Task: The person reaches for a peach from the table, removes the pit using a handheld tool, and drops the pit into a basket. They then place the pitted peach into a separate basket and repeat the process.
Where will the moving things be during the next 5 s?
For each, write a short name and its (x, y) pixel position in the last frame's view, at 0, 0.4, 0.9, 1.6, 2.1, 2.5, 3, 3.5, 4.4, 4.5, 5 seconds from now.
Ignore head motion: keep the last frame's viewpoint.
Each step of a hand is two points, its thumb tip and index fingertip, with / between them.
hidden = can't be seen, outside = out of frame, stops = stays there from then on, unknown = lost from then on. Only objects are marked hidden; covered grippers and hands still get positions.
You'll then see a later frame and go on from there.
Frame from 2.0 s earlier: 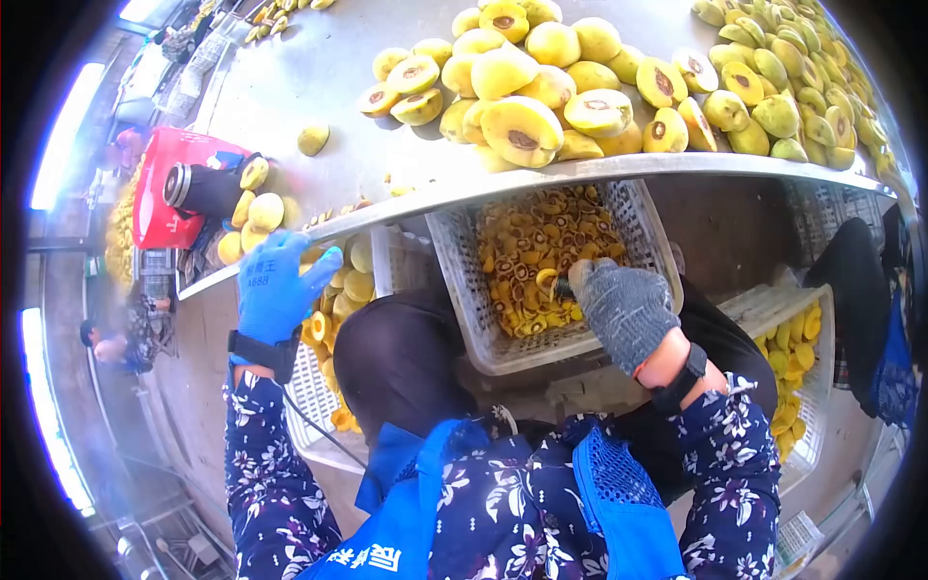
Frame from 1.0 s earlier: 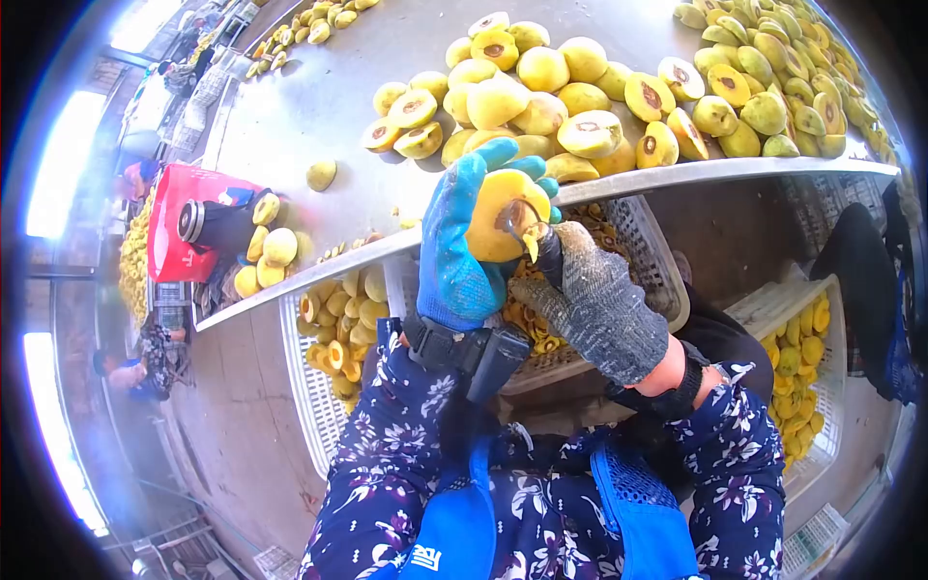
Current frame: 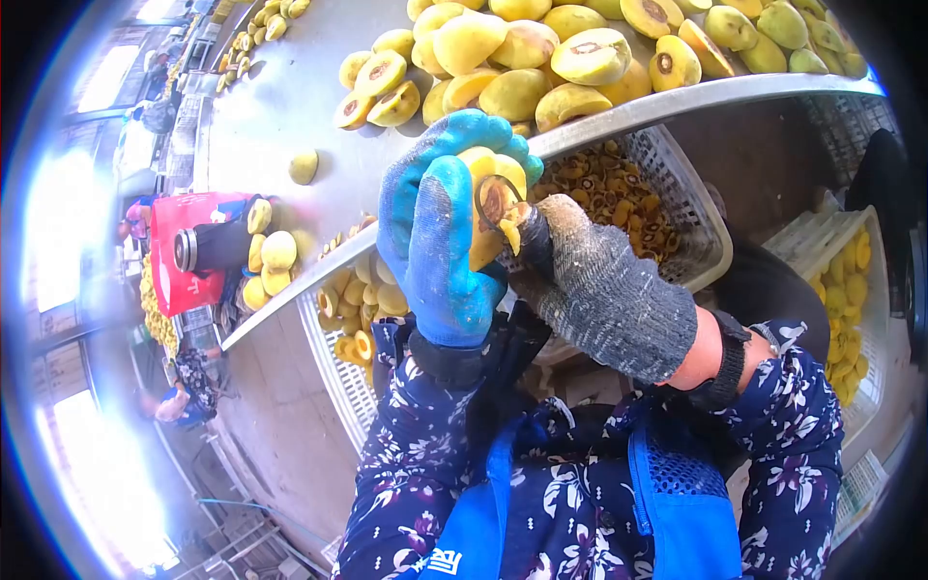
black-handled pitting tool: (528, 232) (520, 232) (537, 262) (557, 283) (569, 315) (586, 332) (583, 244) (609, 261) (545, 187) (545, 187) (528, 193)
yellow peach half: (492, 203) (482, 201) (511, 208) (527, 217) (546, 215) (564, 202) (567, 180) hidden hidden hidden hidden
yellow peach half: (471, 90) (471, 90) (471, 90) (471, 90) (471, 90) (471, 90) (471, 90) (471, 90) (445, 146) (466, 157) (494, 160)
left hand: (442, 172)/(468, 130) (441, 181)/(460, 134) (494, 176)/(517, 149) (545, 197)/(570, 167) (580, 255)/(603, 223) (569, 237)/(632, 202) (503, 135)/(565, 133) (348, 259)/(320, 232) (422, 164)/(415, 113) (442, 178)/(427, 120) (443, 128)/(482, 102)
right hand: (515, 268)/(531, 236) (505, 266)/(527, 236) (516, 309)/(522, 259) (541, 346)/(530, 287) (546, 372)/(546, 341) (574, 415)/(585, 404) (614, 290)/(606, 256) (635, 257)/(632, 254) (522, 242)/(523, 172) (526, 238)/(528, 173) (526, 230)/(525, 190)

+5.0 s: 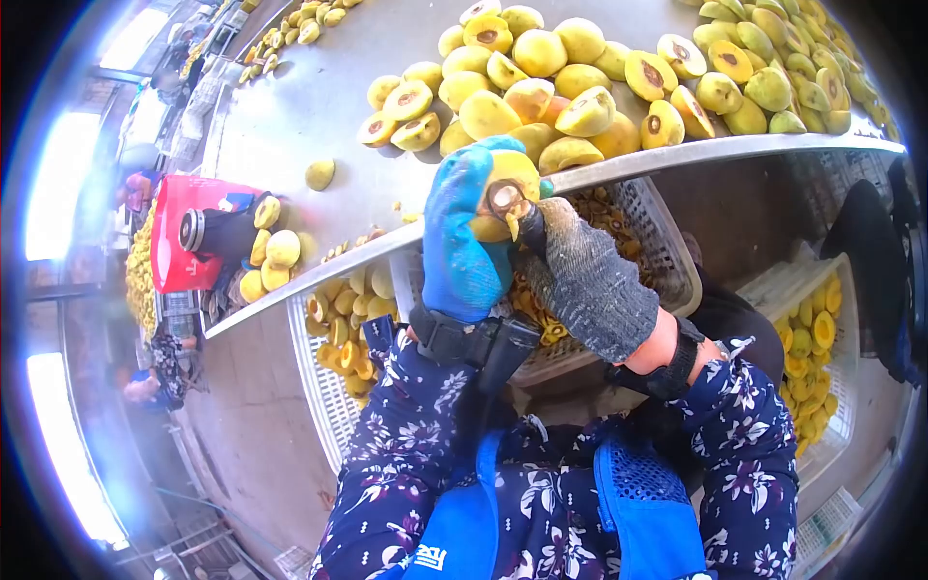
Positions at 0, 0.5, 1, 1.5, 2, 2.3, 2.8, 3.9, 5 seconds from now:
black-handled pitting tool: (528, 225) (526, 217) (515, 229) (516, 270) (524, 284) (532, 302) (534, 318) (563, 302) (528, 229)
yellow peach half: (503, 194) (491, 199) (487, 208) (497, 222) (514, 230) (523, 244) (526, 254) hidden hidden
yellow peach half: (532, 141) (532, 141) (532, 141) (532, 141) (532, 141) (532, 141) (532, 141) (532, 141) (475, 205)
left hand: (471, 162)/(502, 145) (471, 180)/(480, 150) (424, 166)/(481, 148) (454, 196)/(489, 166) (484, 207)/(511, 173) (519, 215)/(543, 206) (512, 224)/(572, 233) (307, 302)/(304, 283) (449, 171)/(466, 152)
right hand: (522, 255)/(525, 222) (529, 250)/(533, 222) (518, 269)/(527, 237) (499, 316)/(505, 272) (510, 334)/(512, 287) (520, 343)/(520, 290) (554, 383)/(531, 381) (586, 299)/(585, 298) (523, 257)/(528, 229)

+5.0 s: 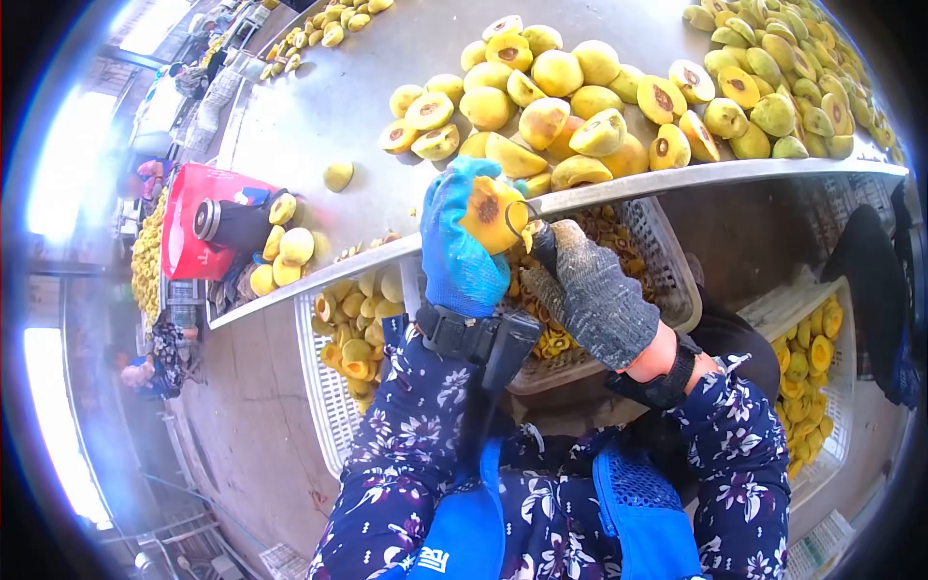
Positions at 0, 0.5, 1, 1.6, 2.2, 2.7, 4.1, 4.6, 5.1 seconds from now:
black-handled pitting tool: (539, 241) (529, 239) (533, 260) (557, 293) (573, 317) (549, 308) (537, 233) (534, 251) (538, 285)
yellow peach half: (493, 215) (497, 221) (511, 236) (537, 253) (424, 266) hidden hidden hidden hidden
yellow peach half: (515, 155) (515, 155) (515, 155) (515, 155) (515, 155) (523, 153) (499, 203) (520, 217) (545, 234)
peach pit with flesh: hidden hidden hidden hidden hidden hidden (501, 215) (505, 225) (514, 250)
left hand: (471, 181)/(486, 164) (450, 173)/(500, 172) (475, 182)/(522, 193) (531, 187)/(562, 222) (402, 234)/(426, 228) (503, 174)/(526, 139) (445, 174)/(490, 152) (450, 186)/(504, 159) (492, 201)/(530, 177)
right hand: (534, 266)/(539, 240) (523, 258)/(536, 242) (526, 277)/(541, 266) (541, 332)/(537, 294) (586, 319)/(583, 307) (575, 314)/(572, 308) (535, 260)/(543, 233) (525, 272)/(539, 250) (526, 321)/(534, 278)

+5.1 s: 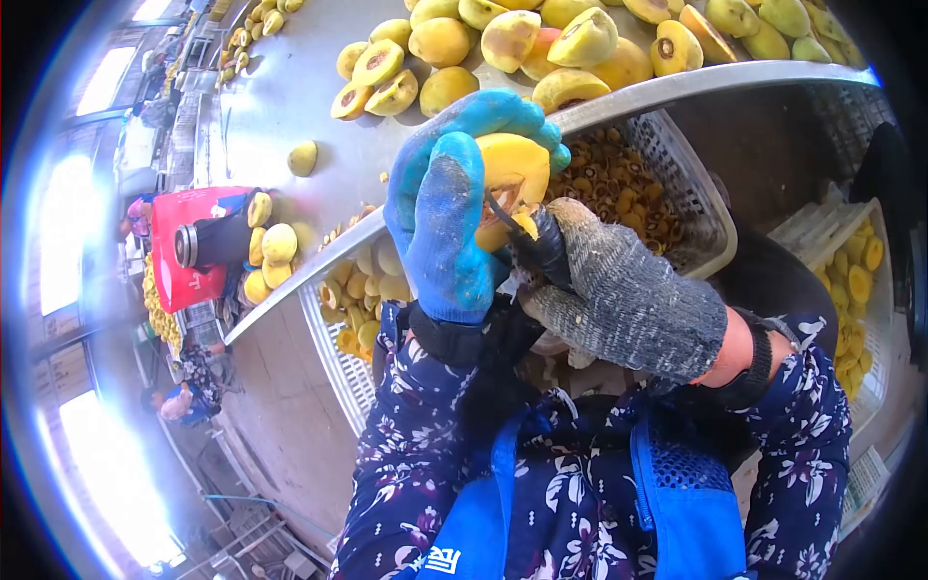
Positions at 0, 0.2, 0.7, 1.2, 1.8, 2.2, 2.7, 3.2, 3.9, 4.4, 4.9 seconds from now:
black-handled pitting tool: (536, 242) (549, 249) (586, 274) (587, 289) (575, 255) (564, 246) (603, 243) (575, 245) (548, 161) (533, 155) (524, 177)
yellow peach half: (509, 183) (534, 189) (566, 200) (560, 201) (550, 193) (433, 253) hidden hidden hidden hidden hidden
yellow peach half: (450, 91) (450, 91) (450, 91) (450, 91) (450, 91) (450, 91) (450, 91) (455, 82) (453, 124) (479, 139) (478, 154)
peach pit with flesh: (499, 202) (514, 208) hidden hidden (546, 202) (535, 221) (555, 181) hidden hidden hidden hidden
left hand: (437, 148)/(493, 103) (485, 140)/(522, 105) (552, 161)/(593, 134) (565, 162)/(593, 135) (475, 118)/(564, 124) (423, 218)/(430, 175) (440, 121)/(429, 73) (460, 117)/(464, 83) (386, 119)/(451, 62) (399, 98)/(479, 68) (403, 107)/(473, 75)
right hand: (528, 291)/(530, 233) (542, 305)/(545, 241) (583, 375)/(571, 342) (576, 374)/(569, 350) (564, 281)/(559, 250) (602, 253)/(592, 231) (625, 243)/(624, 241) (604, 257)/(605, 244) (526, 216)/(534, 145) (532, 197)/(537, 155) (526, 220)/(540, 185)

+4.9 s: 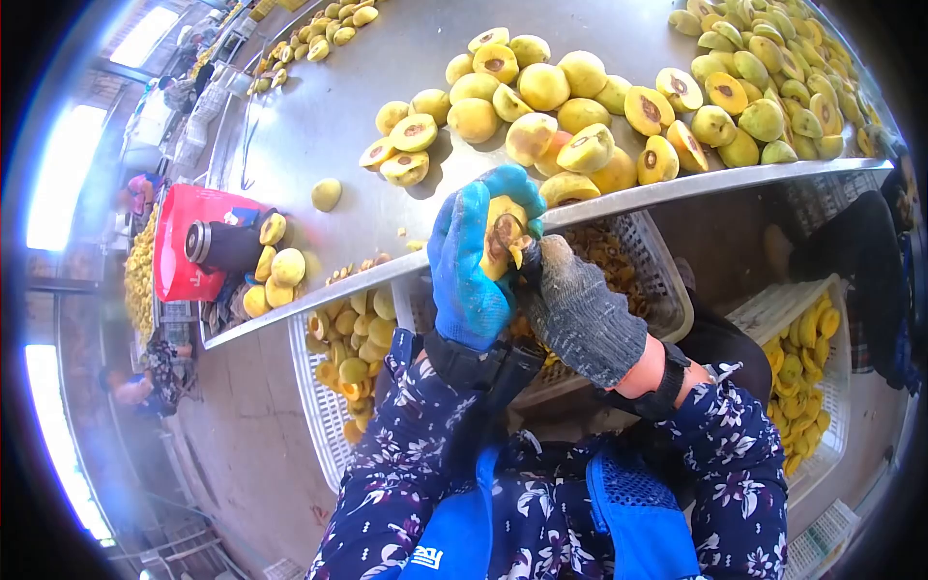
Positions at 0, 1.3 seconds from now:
black-handled pitting tool: (526, 255) (544, 320)
yellow peach half: (502, 236) (540, 280)
left hand: (458, 191)/(509, 176) (544, 245)/(569, 265)
right hand: (523, 289)/(537, 263) (532, 361)/(523, 320)

